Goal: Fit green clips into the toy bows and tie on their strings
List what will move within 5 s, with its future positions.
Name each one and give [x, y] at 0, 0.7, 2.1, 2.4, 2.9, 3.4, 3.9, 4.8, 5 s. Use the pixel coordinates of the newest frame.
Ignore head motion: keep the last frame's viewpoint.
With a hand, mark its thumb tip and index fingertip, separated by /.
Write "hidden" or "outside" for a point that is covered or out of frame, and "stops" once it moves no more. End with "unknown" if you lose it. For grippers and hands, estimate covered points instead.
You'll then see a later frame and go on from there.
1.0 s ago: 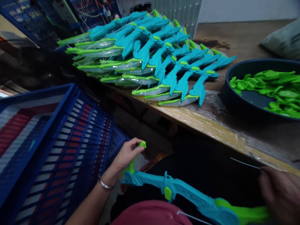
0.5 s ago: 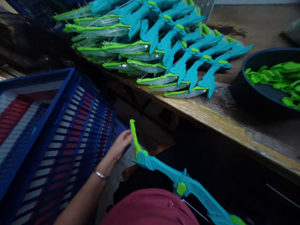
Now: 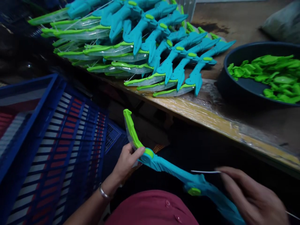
teal and green toy bow: [195, 186] [198, 202] [185, 203] [168, 195] [160, 181] [108, 164] [108, 159] [186, 214] [177, 186]
white bow string: [209, 172] hidden [149, 163] [126, 144] [104, 177] [106, 165] [102, 167] [158, 170] [178, 162]
left hand: [144, 146]/[143, 150] [154, 174]/[148, 173] [106, 136]/[130, 143] [96, 140]/[128, 151] [73, 169]/[119, 168] [83, 163]/[122, 160] [88, 157]/[124, 158] [138, 130]/[141, 120] [148, 128]/[154, 127]
right hand: [221, 178]/[216, 174] [158, 158]/[164, 168] [155, 152]/[151, 160] [139, 143]/[126, 149] [135, 170]/[108, 175] [125, 164]/[111, 170] [122, 168]/[104, 166] [169, 117]/[154, 129] [173, 96]/[168, 105]

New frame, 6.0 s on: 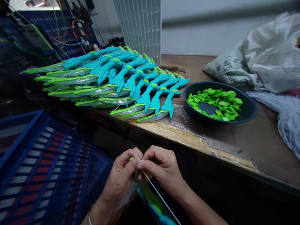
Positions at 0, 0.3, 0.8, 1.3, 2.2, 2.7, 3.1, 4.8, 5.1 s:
teal and green toy bow: [158, 211] [161, 216] [162, 224] outside outside [145, 205] [135, 180] hidden hidden
white bow string: [158, 194] [150, 180] [159, 200] [154, 196] [170, 214] [159, 191] [150, 171] hidden hidden
left hand: [139, 156]/[140, 166] [144, 159]/[146, 170] [143, 164]/[145, 169] [143, 164]/[144, 178] [142, 161]/[142, 174] [144, 159]/[146, 169] [135, 147]/[139, 155] unknown
right hand: [138, 163]/[144, 168] [151, 167]/[143, 168] [148, 168]/[143, 170] [157, 173]/[153, 178] [167, 176]/[162, 182] [175, 174]/[174, 186] [170, 158]/[167, 165] unknown

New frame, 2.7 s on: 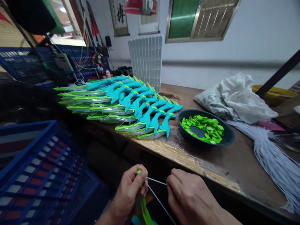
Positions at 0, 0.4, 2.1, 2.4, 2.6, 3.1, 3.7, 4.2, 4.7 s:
teal and green toy bow: [144, 212] [137, 188] hidden hidden hidden hidden hidden hidden hidden
white bow string: [157, 198] [151, 178] hidden hidden hidden hidden hidden hidden hidden
teal and green toy bow: hidden hidden hidden hidden hidden hidden [155, 156] [163, 167] [166, 171]
green plastic clip: hidden hidden hidden hidden hidden hidden hidden [181, 182] [175, 177]
left hand: [145, 170]/[145, 180] [140, 157]/[141, 165] unknown
right hand: [170, 182]/[170, 194] [167, 168]/[165, 173] unknown

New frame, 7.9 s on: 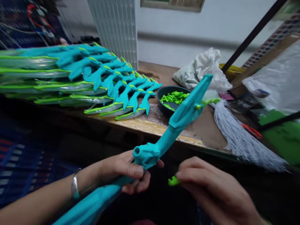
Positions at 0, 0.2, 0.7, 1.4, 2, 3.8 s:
teal and green toy bow: [147, 156] [156, 183] [146, 183] [146, 182] [149, 181] [136, 194]
green plastic clip: [173, 181] [164, 197] [148, 185] [145, 183] [149, 183] hidden
left hand: [145, 172]/[160, 167] [154, 193]/[155, 194] [141, 189]/[138, 184] [144, 188]/[141, 185] [148, 191]/[142, 186] [131, 205]/[132, 195]
right hand: [187, 186]/[177, 185] [171, 194]/[162, 198] [150, 181]/[149, 183] [148, 179]/[143, 179] [148, 183]/[147, 171] unknown

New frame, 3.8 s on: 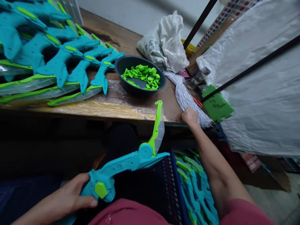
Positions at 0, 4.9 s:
teal and green toy bow: [102, 184] [89, 170]
left hand: [96, 199]/[99, 187] outside

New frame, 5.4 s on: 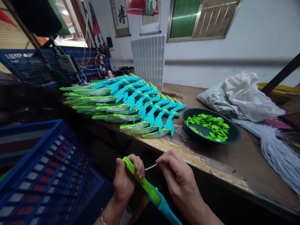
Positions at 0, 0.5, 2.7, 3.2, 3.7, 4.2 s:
teal and green toy bow: [166, 211] [123, 184] [137, 205] outside outside [140, 211]
white bow string: [151, 167] [131, 181] [163, 192] [145, 179] [142, 179] [213, 224]
left hand: [119, 158]/[137, 172] [108, 179]/[132, 188] [143, 178]/[143, 188] [143, 180]/[145, 186] [143, 177]/[143, 187] [145, 177]/[145, 190]
right hand: [162, 163]/[157, 168] [141, 176]/[133, 176] [164, 153]/[161, 155] [143, 179]/[145, 181] [142, 177]/[148, 185] [147, 180]/[142, 185]

